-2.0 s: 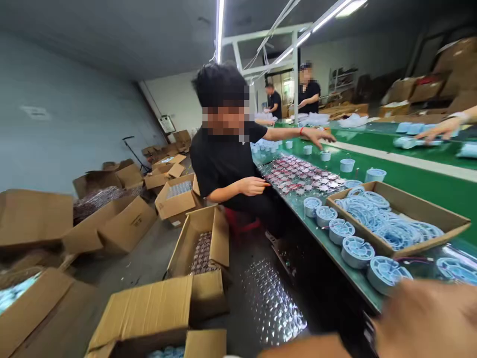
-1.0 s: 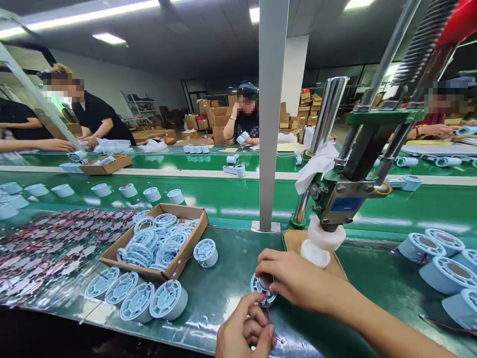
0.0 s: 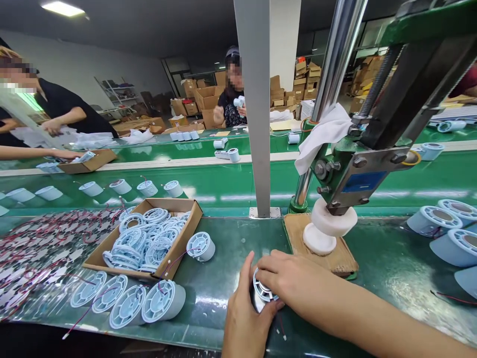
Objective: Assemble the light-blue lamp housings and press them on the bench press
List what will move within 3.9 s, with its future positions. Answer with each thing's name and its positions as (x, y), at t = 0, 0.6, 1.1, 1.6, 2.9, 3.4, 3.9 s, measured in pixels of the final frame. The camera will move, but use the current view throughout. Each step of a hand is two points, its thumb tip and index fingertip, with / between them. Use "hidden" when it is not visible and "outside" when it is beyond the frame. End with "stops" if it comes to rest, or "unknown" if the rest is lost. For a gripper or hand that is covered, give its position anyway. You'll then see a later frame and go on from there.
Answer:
light-blue lamp housing: (265, 289) (265, 290) (271, 291) (272, 285) (276, 295) stops
round metal LED disc with wires: hidden hidden hidden (267, 282) (276, 289) stops
left hand: (271, 298)/(251, 255) (271, 299)/(254, 253) (275, 301)/(254, 252) (275, 303)/(252, 253) (274, 316)/(260, 259) (274, 310)/(262, 259) (278, 308)/(263, 259)
right hand: (273, 293)/(263, 286) (271, 291)/(263, 282) (286, 295)/(270, 290) (275, 281)/(262, 285) (282, 297)/(270, 273) (273, 292)/(268, 275) (267, 293)/(268, 271)

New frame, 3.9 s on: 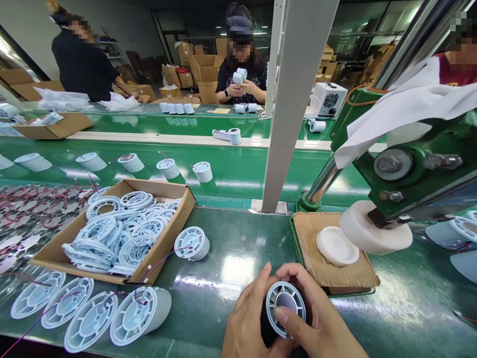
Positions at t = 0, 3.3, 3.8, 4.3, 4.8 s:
light-blue lamp housing: (285, 309) (335, 336) (332, 335) (322, 299) (392, 253)
round metal LED disc with wires: (285, 306) (313, 321) (310, 320) (298, 281) hidden
right hand: (276, 312)/(273, 280) (327, 333)/(320, 286) (321, 332)/(325, 284) unknown

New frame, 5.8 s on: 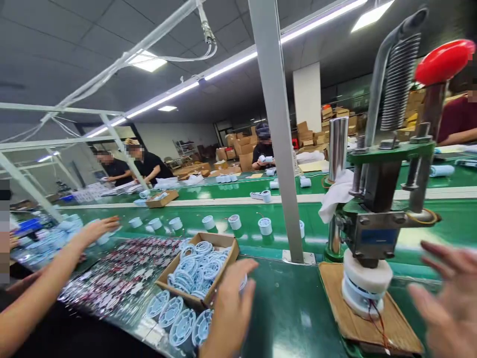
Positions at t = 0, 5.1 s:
right hand: (407, 271)/(449, 231) (332, 353)/(307, 333)

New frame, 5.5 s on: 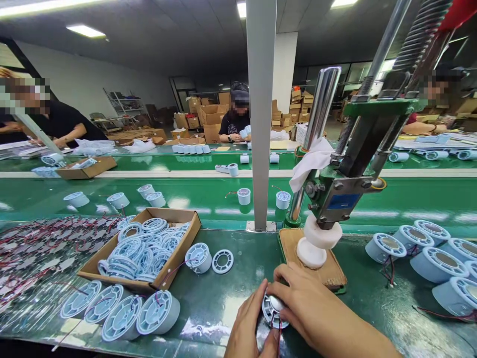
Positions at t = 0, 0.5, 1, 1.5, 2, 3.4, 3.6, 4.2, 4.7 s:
light-blue lamp housing: (274, 310) (281, 315) (278, 319) (284, 312) (284, 315) (278, 300) (276, 310) (286, 308) (284, 315)
round metal LED disc with wires: (277, 302) (284, 323) (283, 313) (285, 311) (286, 311) (278, 296) (280, 299) (286, 306) (284, 313)
left hand: (266, 331)/(265, 285) (278, 329)/(273, 287) (278, 319)/(274, 278) (285, 332)/(280, 281) (283, 331)/(281, 278) (273, 322)/(270, 272) (275, 323)/(270, 279) unknown
right hand: (288, 311)/(268, 302) (286, 326)/(268, 325) (285, 318)/(265, 321) (287, 325)/(271, 304) (286, 322)/(275, 308) (300, 274)/(313, 297) (276, 253)/(286, 285) (289, 337)/(272, 297) (300, 335)/(275, 305)

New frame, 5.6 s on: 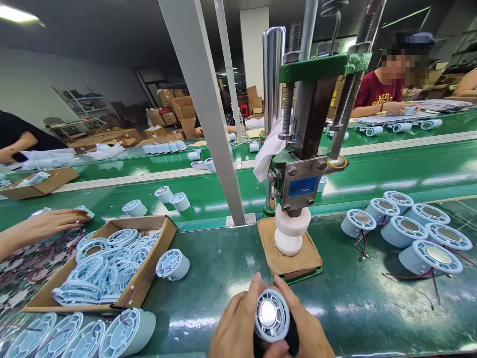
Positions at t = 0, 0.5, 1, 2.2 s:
light-blue lamp housing: (271, 315) (266, 317) (260, 241) (280, 230)
round metal LED disc with wires: (269, 313) (265, 315) (260, 237) hidden
right hand: (276, 333)/(274, 283) (279, 330)/(275, 280) outside (377, 72)/outside

